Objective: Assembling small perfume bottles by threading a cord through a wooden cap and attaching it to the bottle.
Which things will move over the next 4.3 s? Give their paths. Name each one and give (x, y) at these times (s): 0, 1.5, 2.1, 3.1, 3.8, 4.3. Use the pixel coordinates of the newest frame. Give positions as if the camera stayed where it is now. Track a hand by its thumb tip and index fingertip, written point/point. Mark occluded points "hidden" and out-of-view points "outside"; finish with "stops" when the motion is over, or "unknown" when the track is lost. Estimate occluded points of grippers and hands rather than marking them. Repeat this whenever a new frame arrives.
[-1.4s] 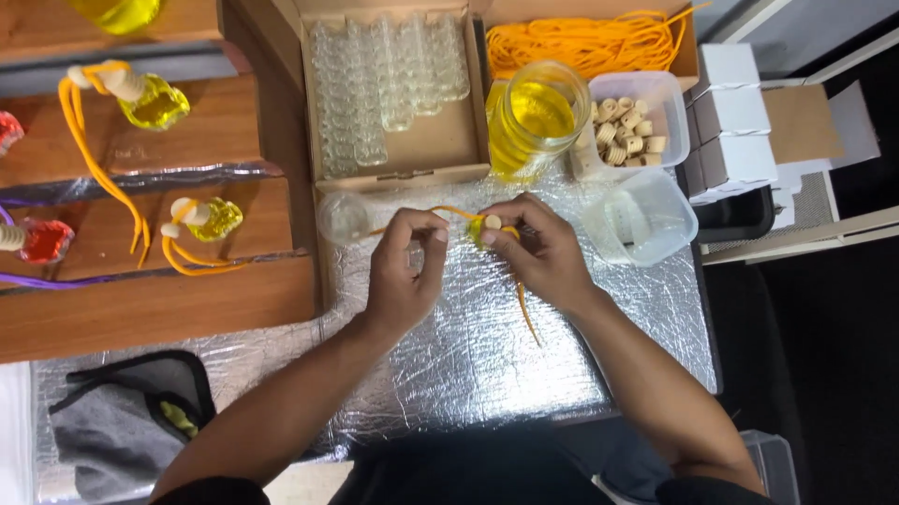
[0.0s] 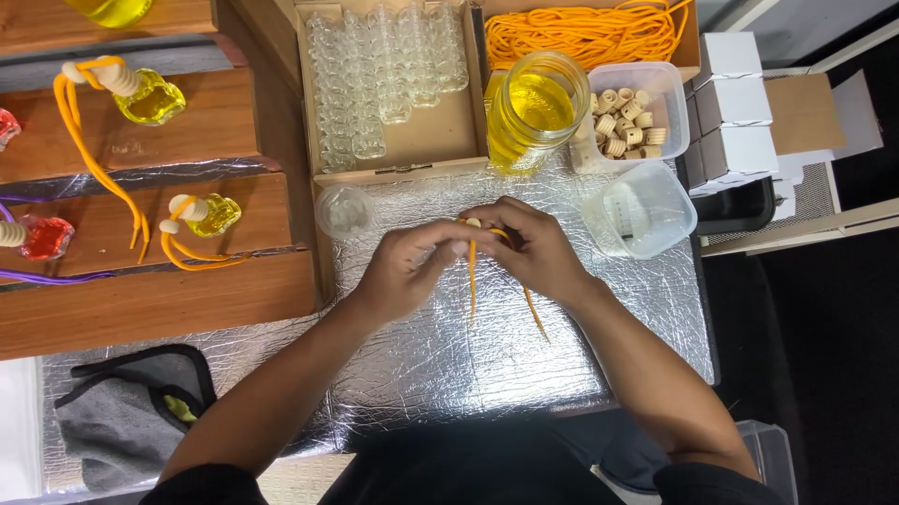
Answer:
orange cord: (492, 236) (493, 222) (448, 239) (478, 260) (478, 270) (483, 260)
left hand: (461, 242)/(488, 235) (470, 274)/(494, 275) (440, 219)/(447, 215) (468, 244)/(469, 249) (471, 251)/(469, 259) (466, 248)/(476, 249)
right hand: (474, 239)/(463, 215) (550, 283)/(528, 262) (473, 240)/(466, 244) (483, 231)/(473, 229) (477, 240)/(475, 243) (486, 230)/(489, 236)

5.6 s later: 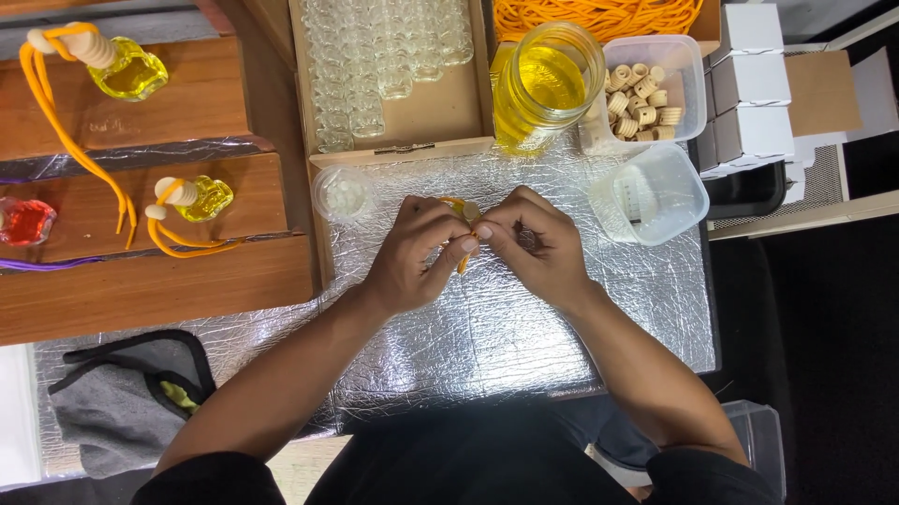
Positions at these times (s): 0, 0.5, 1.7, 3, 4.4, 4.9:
orange cord: (464, 261) (474, 258) (476, 256) (473, 261) (466, 255) (470, 243)
left hand: (473, 240)/(471, 255) (470, 237)/(472, 248) (462, 225)/(467, 233) (461, 224)/(467, 232) (444, 213)/(453, 231) (445, 210)/(449, 234)
right hand: (480, 224)/(478, 230) (496, 225)/(491, 228) (622, 87)/(643, 90) (655, 122)/(628, 153) (477, 201)/(478, 175) (491, 197)/(485, 177)

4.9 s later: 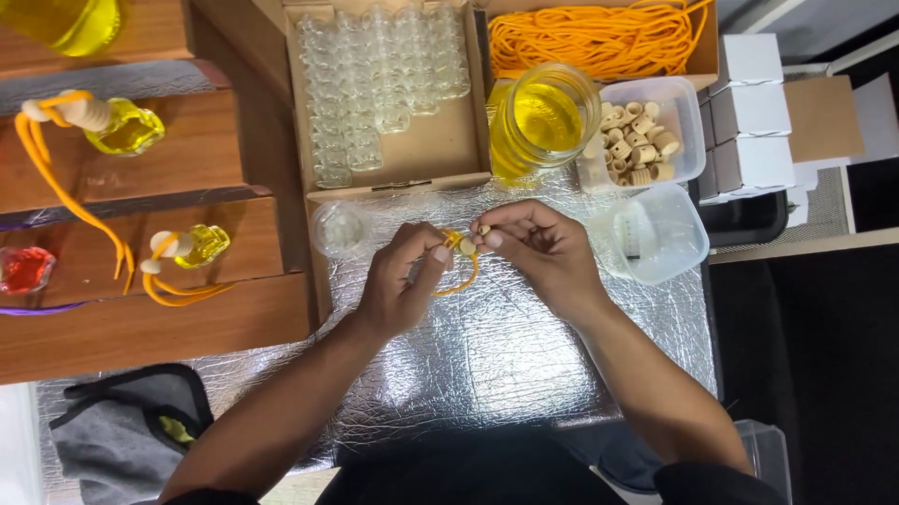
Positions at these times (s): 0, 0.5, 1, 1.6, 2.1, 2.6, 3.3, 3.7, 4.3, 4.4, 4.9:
orange cord: (466, 281) (467, 284) (467, 280) (461, 285) (461, 283) (466, 280) (465, 284) (469, 279) (474, 276) (473, 276) (508, 245)
small wooden bead: (483, 230) (473, 248) (466, 256) (464, 257) (466, 256) (469, 255) (464, 257) (469, 257) (470, 261) (469, 262) (466, 255)
left hand: (442, 249)/(446, 271) (452, 261)/(454, 281) (458, 270)/(451, 288) (451, 265)/(455, 284) (454, 266)/(463, 276) (459, 268)/(468, 272) (458, 266)/(463, 276) (458, 267)/(465, 273) (466, 269)/(472, 260) (464, 267)/(472, 257) (463, 257)/(470, 246)
right hand: (488, 236)/(481, 215) (478, 257)/(472, 236) (476, 259)/(464, 241) (475, 263)/(467, 235) (475, 260)/(467, 245) (482, 252)/(471, 245) (482, 254)/(467, 244) (483, 253)/(476, 247) (491, 251)/(483, 254) (495, 251)/(486, 254) (577, 230)/(569, 226)

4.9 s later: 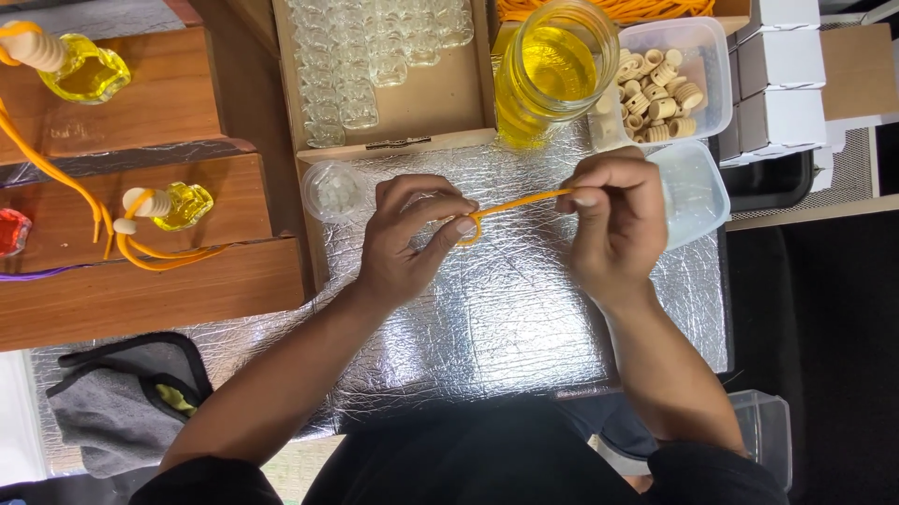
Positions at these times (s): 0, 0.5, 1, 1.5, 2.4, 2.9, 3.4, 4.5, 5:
small yellow perfume bottle with wooden cap: (456, 203) (456, 203) (456, 203) (455, 211) (479, 198) (476, 215) (481, 209) stops
orange cord: (513, 205) (569, 193) (556, 215) (513, 239) (465, 242) (431, 212) (446, 217) (460, 228) (449, 226)
left hand: (465, 220)/(472, 207) (472, 218)/(477, 204) (483, 227)/(484, 187) (467, 218)/(480, 190) (467, 220)/(462, 212) (449, 228)/(443, 177) (465, 223)/(467, 208) (464, 229)/(478, 211) (467, 224)/(468, 223)
right hand: (589, 187)/(580, 183) (700, 173)/(695, 170) (679, 206)/(666, 210) (559, 174)/(539, 201) (484, 208)/(480, 193) (485, 224)/(475, 207) (489, 222)/(476, 205) stops

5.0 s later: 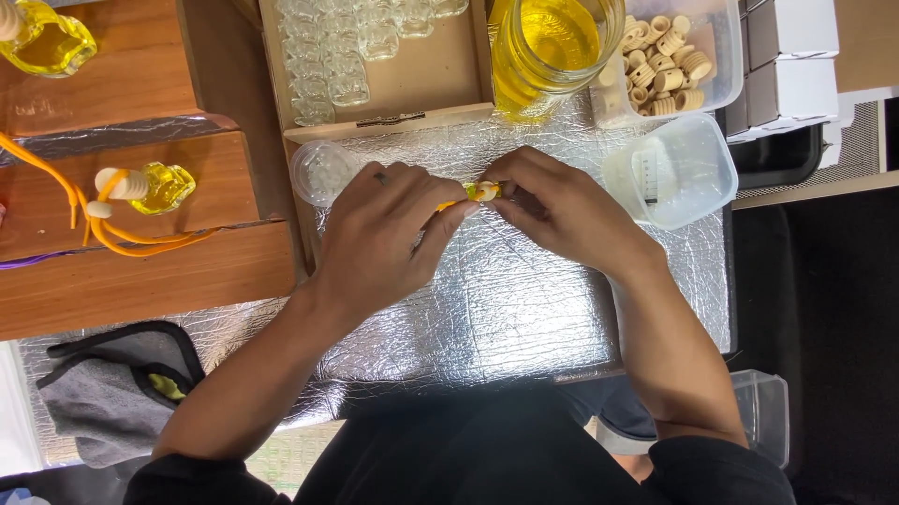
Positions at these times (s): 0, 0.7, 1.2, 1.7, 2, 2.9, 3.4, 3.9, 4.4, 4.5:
orange cord: (447, 206) (454, 180) (453, 192) (446, 203) (436, 200) (427, 204) (425, 200) (425, 200) (433, 197) (433, 198)
small wooden bead: (480, 192) (484, 178) (481, 179) (477, 186) (469, 188) (460, 179) stops
left hand: (465, 203)/(466, 202) (440, 172)/(427, 194) (426, 205)/(416, 210) (403, 232)/(412, 222) (460, 200)/(451, 172) (446, 192)/(452, 196) (447, 189)/(457, 190) (449, 179)/(458, 182) (452, 189)/(456, 187) (450, 189)/(457, 188)
right hand: (494, 203)/(478, 186) (500, 192)/(482, 175) (501, 190)/(489, 170) (501, 191)/(488, 172) (486, 199)/(471, 187) (489, 192)/(475, 176) (477, 184)/(462, 165) (473, 178)/(458, 171) (476, 186)/(466, 163) (476, 183)/(465, 166)

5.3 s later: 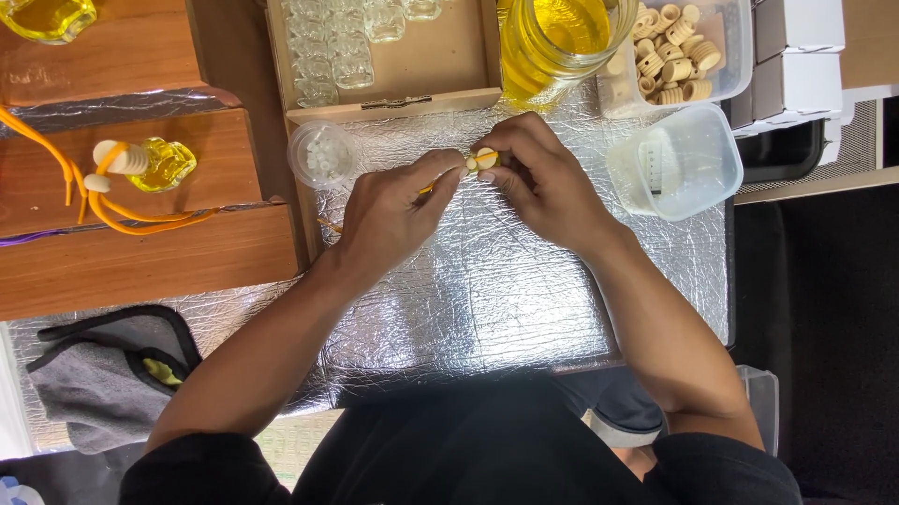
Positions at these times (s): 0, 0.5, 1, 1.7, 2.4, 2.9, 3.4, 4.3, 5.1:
small yellow perfume bottle with wooden cap: (483, 161) (482, 158) (478, 163) (474, 166) (473, 169) (476, 167) (481, 167) (499, 132) (473, 113)
orange cord: (426, 189) (447, 163) (335, 227) (431, 190) (325, 245) (428, 211) (435, 189) (402, 144) (391, 142)
small wooden bead: (471, 163) (470, 156) (465, 160) (460, 166) (466, 163) (463, 166) (468, 163) (488, 128) (462, 109)
right hand: (482, 166)/(474, 151) (482, 166)/(475, 148) (478, 169)/(471, 152) (475, 174)/(469, 149) (479, 172)/(466, 159) (480, 173)/(478, 146) (480, 181)/(474, 160) (501, 143)/(497, 119) (492, 151)/(485, 131)

